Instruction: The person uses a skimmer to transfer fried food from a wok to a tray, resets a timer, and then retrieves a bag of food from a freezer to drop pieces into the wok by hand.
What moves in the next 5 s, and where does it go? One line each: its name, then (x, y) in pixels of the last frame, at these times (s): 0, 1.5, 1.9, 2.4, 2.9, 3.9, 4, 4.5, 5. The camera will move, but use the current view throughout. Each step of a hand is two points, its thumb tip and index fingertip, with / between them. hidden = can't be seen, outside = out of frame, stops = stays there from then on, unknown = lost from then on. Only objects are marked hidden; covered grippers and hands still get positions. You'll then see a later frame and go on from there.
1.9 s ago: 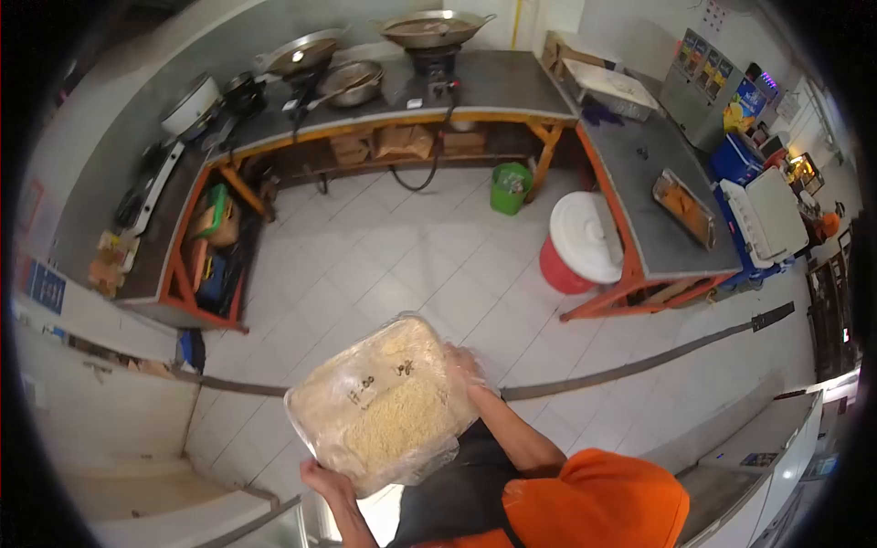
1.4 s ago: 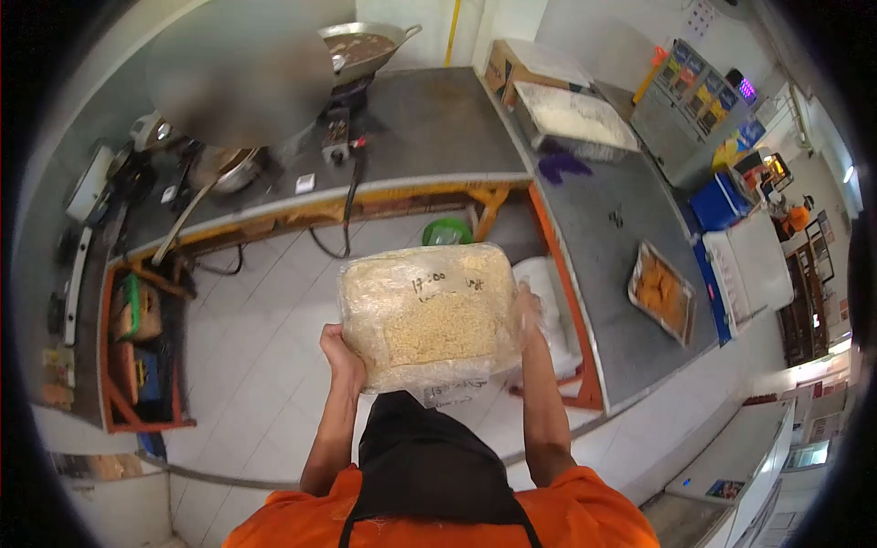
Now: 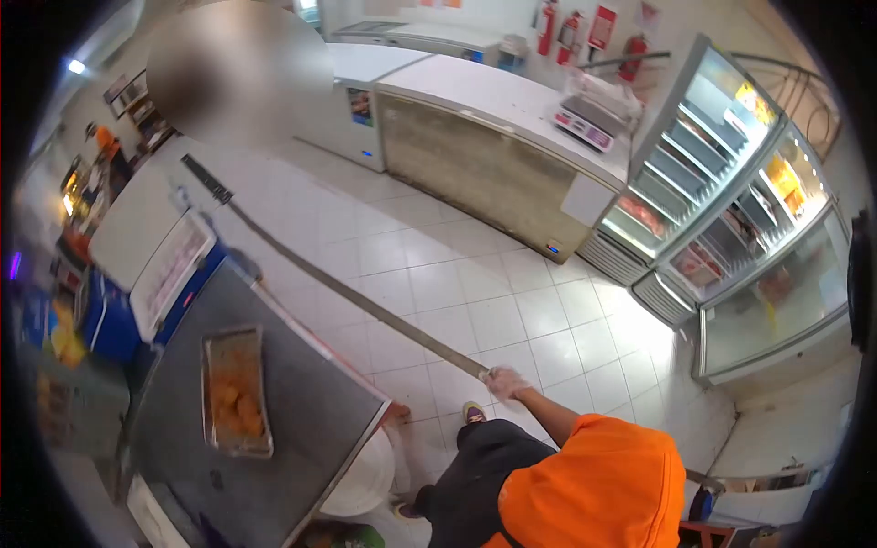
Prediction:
digital weighing scale: (592, 115) (536, 82) (441, 59) (389, 63) (375, 63) stops
wire basket with plastic and paper bags: (607, 90) (607, 90) (607, 90) (607, 90) (607, 90) (502, 90) (494, 94) (458, 74) (416, 53)
left hand: (280, 538)/(273, 542) (534, 96)/(530, 104) (434, 66)/(431, 70) (379, 46)/(377, 42) (415, 46)/(417, 45) (468, 50)/(468, 57) (457, 50)/(457, 56) (431, 39)/(425, 43) (409, 41)/(409, 42)
right hand: (476, 396)/(482, 396) (570, 104)/(571, 114) (470, 74)/(466, 78) (404, 58)/(401, 69) (481, 80)/(484, 80) (537, 67)/(544, 67) (536, 71)/(545, 76) (483, 60)/(486, 63) (442, 49)/(441, 51)

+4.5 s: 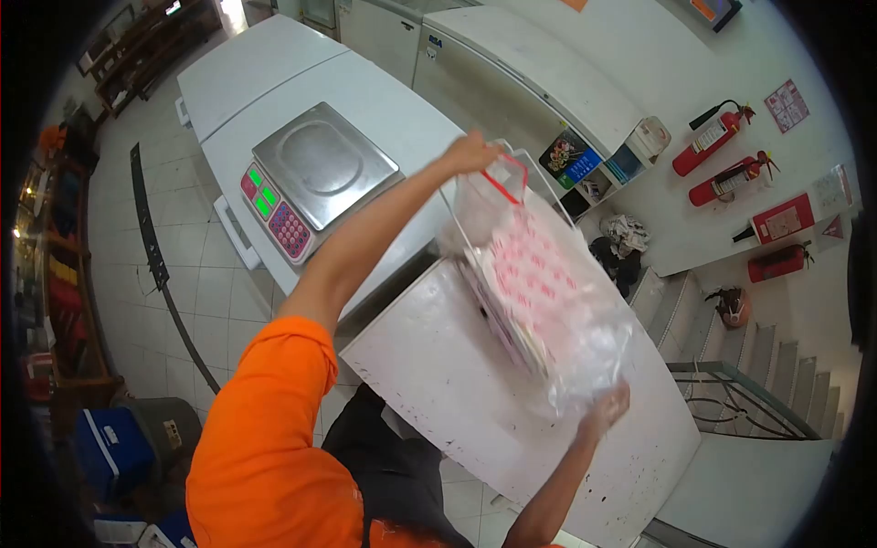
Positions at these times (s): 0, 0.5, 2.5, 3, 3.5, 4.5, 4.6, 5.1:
wire basket with plastic and paper bags: (537, 281) (443, 132) (437, 138) stops
white chest freezer lid: (507, 404) (507, 404) hidden (691, 387) (695, 372) (677, 363) stops
large white plastic-wrapped food container: hidden hidden (589, 413) (589, 413) (589, 413) (599, 407) (597, 407) (540, 381)
left hand: (503, 149)/(476, 140) (391, 240)/(394, 233) unknown
right hand: (616, 388)/(618, 378) (525, 185)/(522, 184) unknown

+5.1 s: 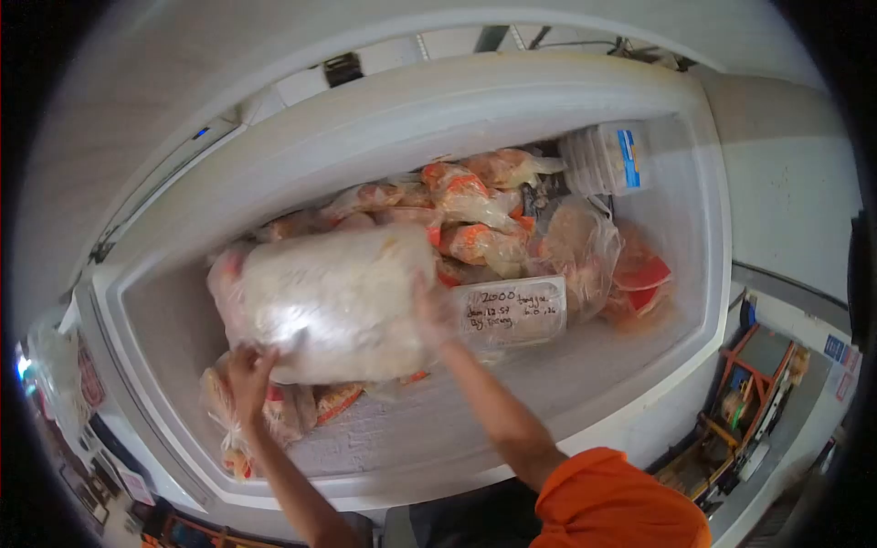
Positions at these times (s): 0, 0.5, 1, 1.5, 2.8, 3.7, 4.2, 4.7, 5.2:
large white plastic-wrapped food container: (338, 304) (342, 305) (350, 308) (306, 327) (292, 331) (299, 322) (334, 303) (358, 422) (447, 507)
left hand: (275, 355)/(256, 340) (331, 295)/(277, 273) (318, 306)/(279, 282) (287, 331)/(250, 304) (212, 409)/(197, 397) (212, 349)/(195, 340) (232, 280)/(248, 278) (216, 471)/(235, 428) (340, 540)/(357, 515)
right hand: (416, 273)/(430, 295) (422, 299)/(429, 292) (364, 361)/(388, 323) (332, 328)/(335, 293) (309, 337)/(306, 309) (376, 305)/(384, 282) (420, 294)/(435, 292) (528, 414)/(502, 404) (559, 491)/(558, 468)

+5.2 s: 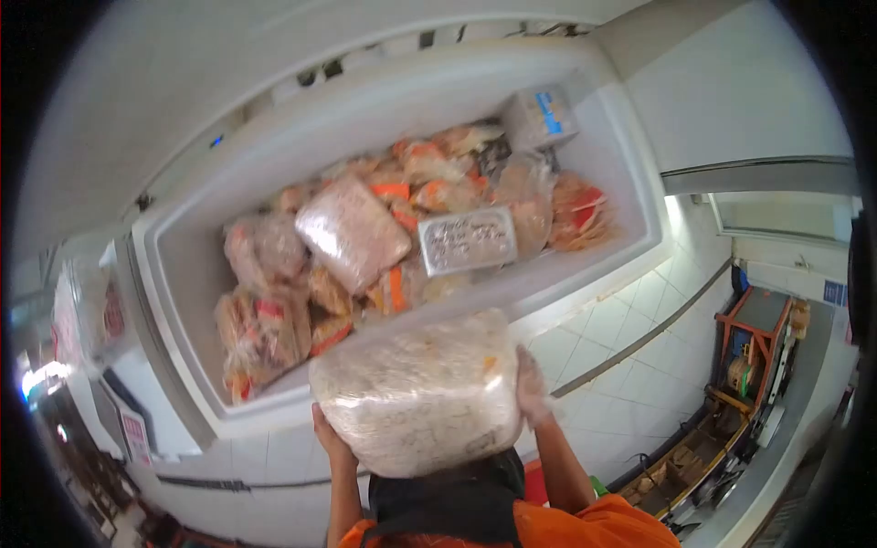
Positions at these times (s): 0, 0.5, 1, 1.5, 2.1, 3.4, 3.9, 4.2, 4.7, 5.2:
large white plastic-wrapped food container: (418, 392) (423, 408) (422, 403) (429, 413) (552, 474) (746, 379) (770, 360) (783, 358) (787, 352) (786, 348)
left hand: (313, 410)/(333, 392) (315, 423)/(329, 404) (299, 388)/(324, 376) (317, 375)/(348, 369) (578, 413)/(568, 418) (772, 348)/(759, 352) (789, 333)/(781, 338) (798, 336)/(792, 340) (797, 326)/(794, 330) (794, 338)/(791, 329)
right hand: (517, 357)/(518, 348) (524, 358)/(518, 352) (506, 362)/(499, 354) (517, 377)/(496, 374) (602, 491)/(588, 468) (736, 405)/(734, 397) (763, 382)/(762, 376) (775, 381)/(774, 375) (785, 367)/(782, 364) (780, 368)/(776, 364)

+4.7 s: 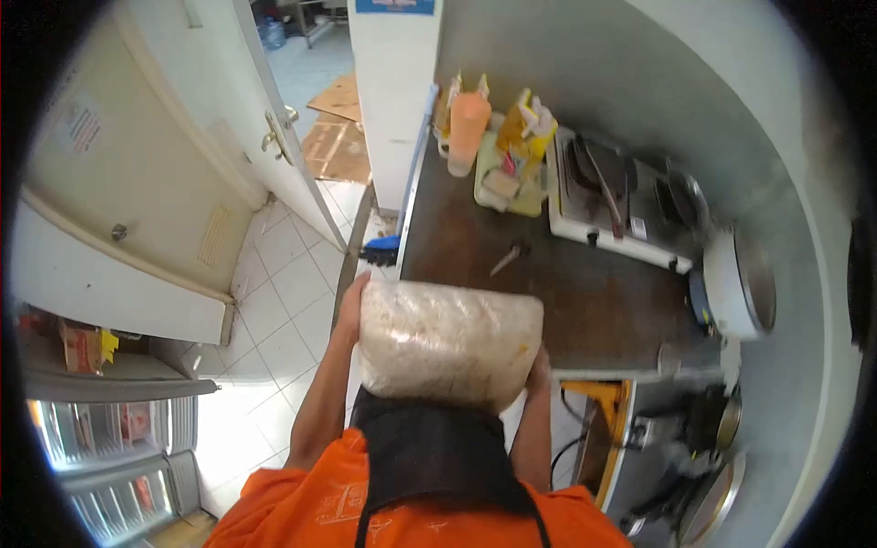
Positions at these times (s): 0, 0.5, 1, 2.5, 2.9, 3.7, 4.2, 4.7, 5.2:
large white plastic-wrapped food container: (449, 345) (470, 304) (475, 300) hidden hidden hidden hidden hidden hidden
left hand: (366, 274)/(381, 288) (426, 278)/(398, 271) (425, 307)/(395, 307) outside outside outside outside unknown
right hand: (535, 337)/(522, 332) (554, 313)/(538, 316) (553, 292)/(544, 300) (108, 502)/(95, 486) unknown

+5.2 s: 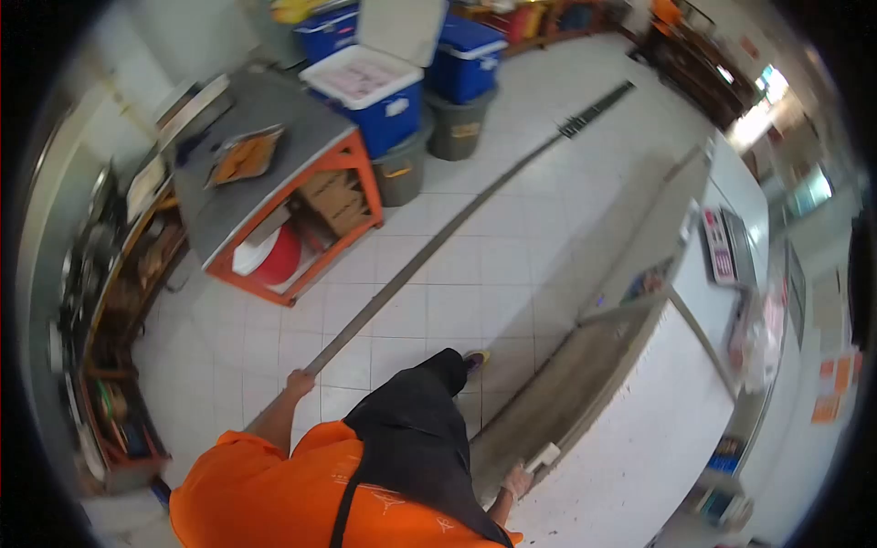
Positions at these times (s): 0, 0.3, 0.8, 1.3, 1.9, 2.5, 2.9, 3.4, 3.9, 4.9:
metal mesh skimmer: hidden hidden hidden (92, 270) (92, 270) (73, 244) (102, 159) (111, 185) (95, 205) (83, 245)
left hand: (312, 376)/(310, 383) (276, 455)/(280, 462) (201, 396)/(206, 403) (117, 285)/(118, 289) (94, 293)/(97, 298) (131, 366)/(132, 365) (117, 338)/(120, 339) (120, 328)/(123, 329) (122, 333)/(124, 334) (124, 335)/(126, 336)
right hand: (513, 463)/(518, 469) (487, 460)/(493, 464) (279, 305)/(286, 310) (113, 257)/(123, 264) (92, 265)/(96, 266) (63, 242)/(67, 243) (93, 174)/(95, 171) (97, 186)/(99, 185) (83, 202)/(85, 202) (76, 237)/(77, 235)

